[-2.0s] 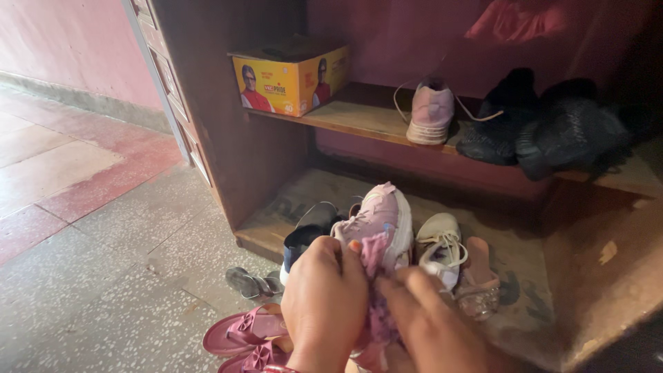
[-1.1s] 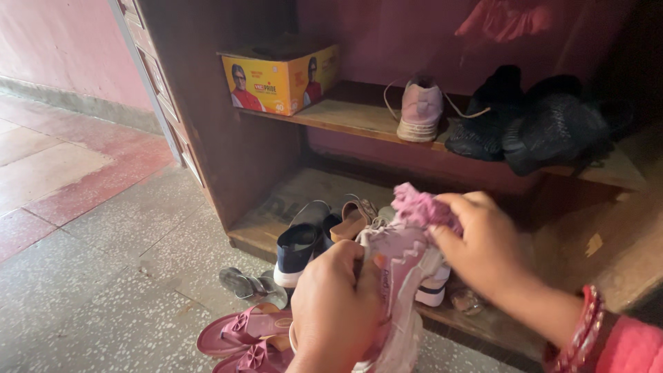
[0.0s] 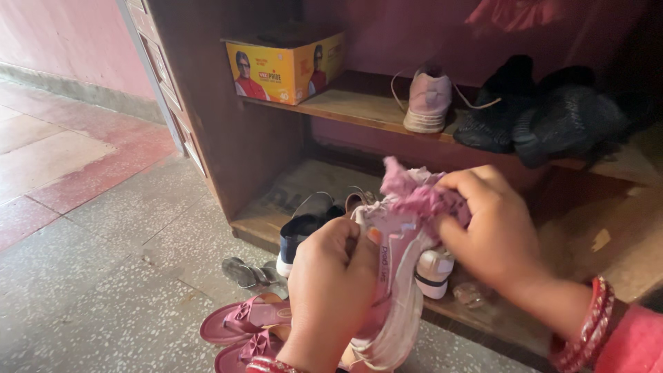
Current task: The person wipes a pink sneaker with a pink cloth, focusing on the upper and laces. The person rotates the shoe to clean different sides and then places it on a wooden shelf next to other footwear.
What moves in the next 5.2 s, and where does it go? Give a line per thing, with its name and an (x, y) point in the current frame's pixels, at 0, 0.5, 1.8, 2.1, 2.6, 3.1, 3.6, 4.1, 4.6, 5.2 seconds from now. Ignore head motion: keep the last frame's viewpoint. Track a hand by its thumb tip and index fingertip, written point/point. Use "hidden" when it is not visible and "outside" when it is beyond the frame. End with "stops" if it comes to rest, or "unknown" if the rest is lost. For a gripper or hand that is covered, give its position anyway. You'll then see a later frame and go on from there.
pink sneaker with white sole: (394, 267) (386, 272) (384, 276) (376, 242) (402, 271) (387, 237) (406, 280) (394, 276) (403, 301) (404, 290)
pink cloth: (423, 197) (402, 252) (403, 246) (388, 294) (436, 197) (393, 308) (432, 198) (388, 235) (402, 256) (406, 232)
left hand: (376, 235)/(363, 246) (361, 233)/(351, 246) (358, 231)/(354, 250) (344, 228)/(350, 248) (371, 237)/(368, 264) (353, 231)/(356, 251) (374, 241)/(375, 263) (358, 238)/(366, 260) (375, 227)/(382, 270) (375, 251)/(374, 268)
right hand: (439, 218)/(444, 189) (404, 277)/(405, 243) (410, 282)/(406, 242) (403, 335)/(399, 294) (445, 209)/(449, 178) (391, 341)/(388, 301) (445, 212)/(449, 180) (406, 267)/(400, 233) (407, 258)/(396, 220) (412, 240)/(412, 218)

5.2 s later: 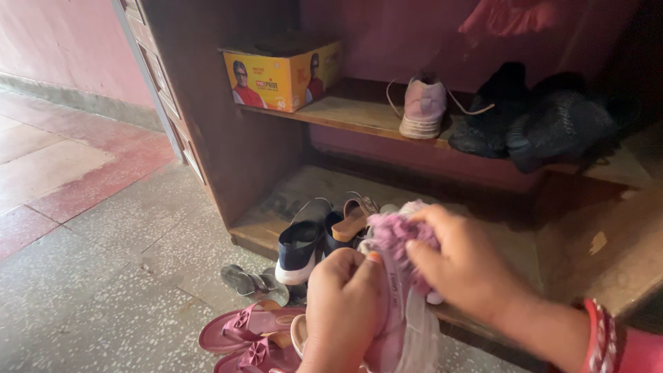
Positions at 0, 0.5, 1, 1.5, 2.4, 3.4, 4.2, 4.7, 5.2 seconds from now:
pink sneaker with white sole: (402, 295) (376, 247) (434, 297) (387, 307) (365, 302) (377, 262) (386, 287) (394, 260) (399, 303)
pink cloth: (404, 238) (381, 314) (471, 202) (457, 242) (385, 317) (346, 336) (426, 238) (385, 307) (428, 231)
left hand: (373, 257)/(372, 274) (340, 243)/(357, 253) (391, 251)/(402, 271) (370, 224)/(381, 248) (340, 265)/(336, 291) (341, 240)/(342, 263) (359, 244)/(358, 272) (354, 227)/(365, 250) (375, 246)/(377, 276)
right hand: (409, 246)/(409, 224) (392, 359)/(379, 310) (480, 194)/(495, 171) (457, 283)/(460, 218) (416, 335)/(393, 285) (377, 370)/(374, 348) (433, 277)/(430, 241) (416, 322)/(402, 278) (445, 255)/(450, 235)

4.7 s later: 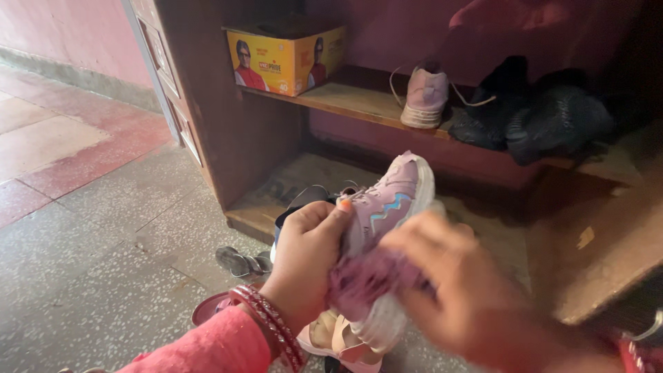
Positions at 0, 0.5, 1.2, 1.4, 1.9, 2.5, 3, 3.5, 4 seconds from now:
pink sneaker with white sole: (383, 236) (386, 277) (396, 288) (397, 287) (378, 299) (393, 287) (381, 288) (390, 295) (380, 293)
pink cloth: (373, 278) (418, 211) (430, 214) (442, 213) (378, 257) (417, 210) (384, 226) (373, 275) (380, 243)
left hand: (347, 204)/(356, 226) (366, 223)/(366, 252) (390, 245)/(375, 258) (385, 241)/(374, 262) (350, 200)/(373, 230) (381, 237)/(371, 265) (341, 195)/(352, 253) (324, 187)/(364, 231) (332, 193)/(367, 229)
right hand: (402, 292)/(390, 252) (433, 234)/(439, 215) (446, 226)/(453, 204) (453, 225)/(459, 209) (397, 299)/(375, 258) (436, 233)/(430, 204) (410, 253)/(389, 225) (398, 328)/(367, 297) (402, 272)/(383, 240)

